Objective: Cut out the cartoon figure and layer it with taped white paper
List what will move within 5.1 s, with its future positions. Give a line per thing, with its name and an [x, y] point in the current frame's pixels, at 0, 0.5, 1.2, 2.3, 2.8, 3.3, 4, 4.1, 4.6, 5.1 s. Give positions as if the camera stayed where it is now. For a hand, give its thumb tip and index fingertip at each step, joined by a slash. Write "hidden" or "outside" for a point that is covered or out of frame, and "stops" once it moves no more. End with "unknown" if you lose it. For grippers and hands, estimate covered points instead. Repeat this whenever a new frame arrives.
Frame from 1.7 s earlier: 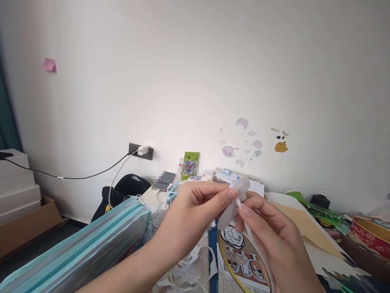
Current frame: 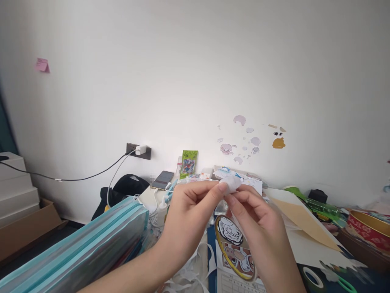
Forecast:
white paper cartoon cutout: [229, 185] [231, 183] [220, 183] [220, 185] [222, 180] [223, 190] [224, 198] [232, 206] [232, 247] [249, 272]
thin double-sided tape roll: [235, 248] [234, 242] [227, 242] [238, 251] [237, 250] [233, 241] [241, 246] [245, 241] [215, 252] hidden
left hand: [230, 183]/[244, 200] [239, 187]/[247, 189] [224, 178]/[228, 192] [222, 174]/[226, 197] [230, 185]/[229, 210] [230, 196]/[226, 211] [231, 201]/[244, 198] [226, 205]/[246, 190] [255, 220]/[245, 216] outside/[277, 279]
right hand: [226, 192]/[223, 205] [228, 189]/[225, 204] [220, 194]/[215, 209] [226, 193]/[224, 211] [227, 192]/[221, 205] [234, 195]/[227, 204] [243, 198]/[237, 207] [251, 197]/[243, 202] [253, 210]/[242, 210] [284, 263]/[266, 251]

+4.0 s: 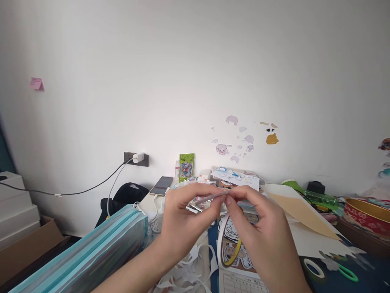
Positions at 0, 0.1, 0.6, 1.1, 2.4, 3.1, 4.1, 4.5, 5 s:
white paper cartoon cutout: [213, 197] [219, 203] [217, 241] [237, 264] outside outside outside outside outside
thin double-sided tape roll: [230, 240] [233, 235] [202, 247] hidden outside outside outside outside outside
left hand: [220, 199]/[230, 195] [215, 203]/[231, 187] [236, 213]/[230, 211] [279, 281]/[263, 267] outside outside outside outside outside
right hand: [231, 195]/[226, 204] [237, 193]/[230, 199] [238, 205]/[225, 206] [270, 252]/[251, 242] outside outside outside outside outside

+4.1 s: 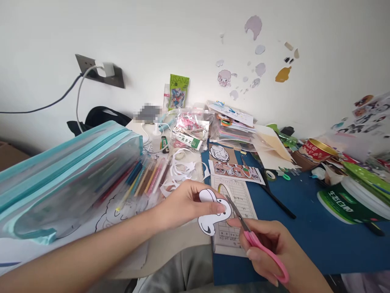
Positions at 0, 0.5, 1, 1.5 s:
white paper cartoon cutout: [213, 211] [215, 218] [221, 238] [214, 225]
thin double-sided tape roll: [224, 195] [227, 198] [241, 222] [227, 202]
pink-handled scissors: [252, 235] [254, 234] [264, 236] [282, 214]
left hand: [232, 215]/[225, 206] [238, 213]/[226, 218] [250, 242]/[235, 241] [245, 231]/[227, 227]
right hand: [245, 252]/[226, 225] [261, 256]/[233, 236] [279, 260]/[239, 227] [269, 213]/[260, 203]

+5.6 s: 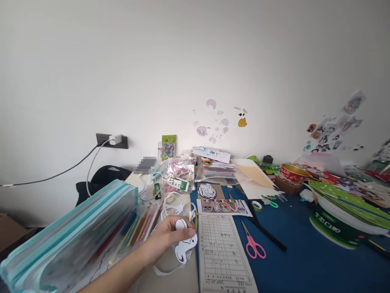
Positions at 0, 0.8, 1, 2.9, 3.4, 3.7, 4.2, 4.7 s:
white paper cartoon cutout: [185, 241] [192, 227] [205, 215] [202, 170] [195, 157] [191, 153] [179, 151] [176, 152]
thin double-sided tape roll: [194, 220] [194, 212] [218, 201] [212, 157] [211, 161] [197, 162] [192, 164] [190, 162]
left hand: [198, 232]/[191, 239] [202, 222]/[199, 228] [216, 214]/[216, 216] [191, 178]/[204, 177] [192, 157]/[190, 165] [186, 152]/[190, 161] [178, 152]/[178, 159] [177, 151]/[176, 157]

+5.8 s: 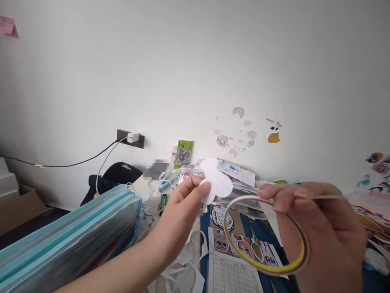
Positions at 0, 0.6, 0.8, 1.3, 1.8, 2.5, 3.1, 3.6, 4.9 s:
white paper cartoon cutout: [214, 181] [222, 184] [217, 183] [221, 186] [221, 188] [222, 189] [220, 187] [219, 189] [231, 234]
thin double-sided tape roll: [266, 234] [245, 253] [244, 246] [230, 282] [238, 283] [238, 283] [234, 274] [229, 263] [217, 232]
left hand: [212, 177]/[211, 190] [225, 188]/[214, 205] [218, 181]/[209, 196] [225, 189]/[220, 190] [220, 189]/[227, 193] [224, 193]/[233, 200] [225, 195]/[228, 199] [221, 198]/[224, 204] [199, 186]/[217, 182]
right hand: [292, 192]/[293, 198] [242, 192]/[240, 204] [241, 186]/[241, 195] [220, 198]/[224, 219] [225, 195]/[220, 212] [222, 198]/[221, 218] [216, 200]/[218, 219] [217, 202]/[218, 216] [238, 205]/[231, 208]

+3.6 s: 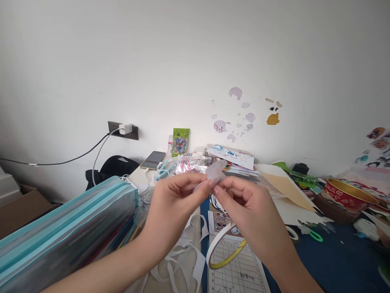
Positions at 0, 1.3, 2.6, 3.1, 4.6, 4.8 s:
white paper cartoon cutout: [215, 173] [228, 218] outside outside outside outside
thin double-sided tape roll: [227, 246] [212, 217] outside outside [254, 289] outside
left hand: [216, 182]/[220, 188] [188, 169]/[210, 164] outside/[250, 282] outside outside outside
right hand: [213, 186]/[215, 201] [236, 188]/[228, 191] unknown

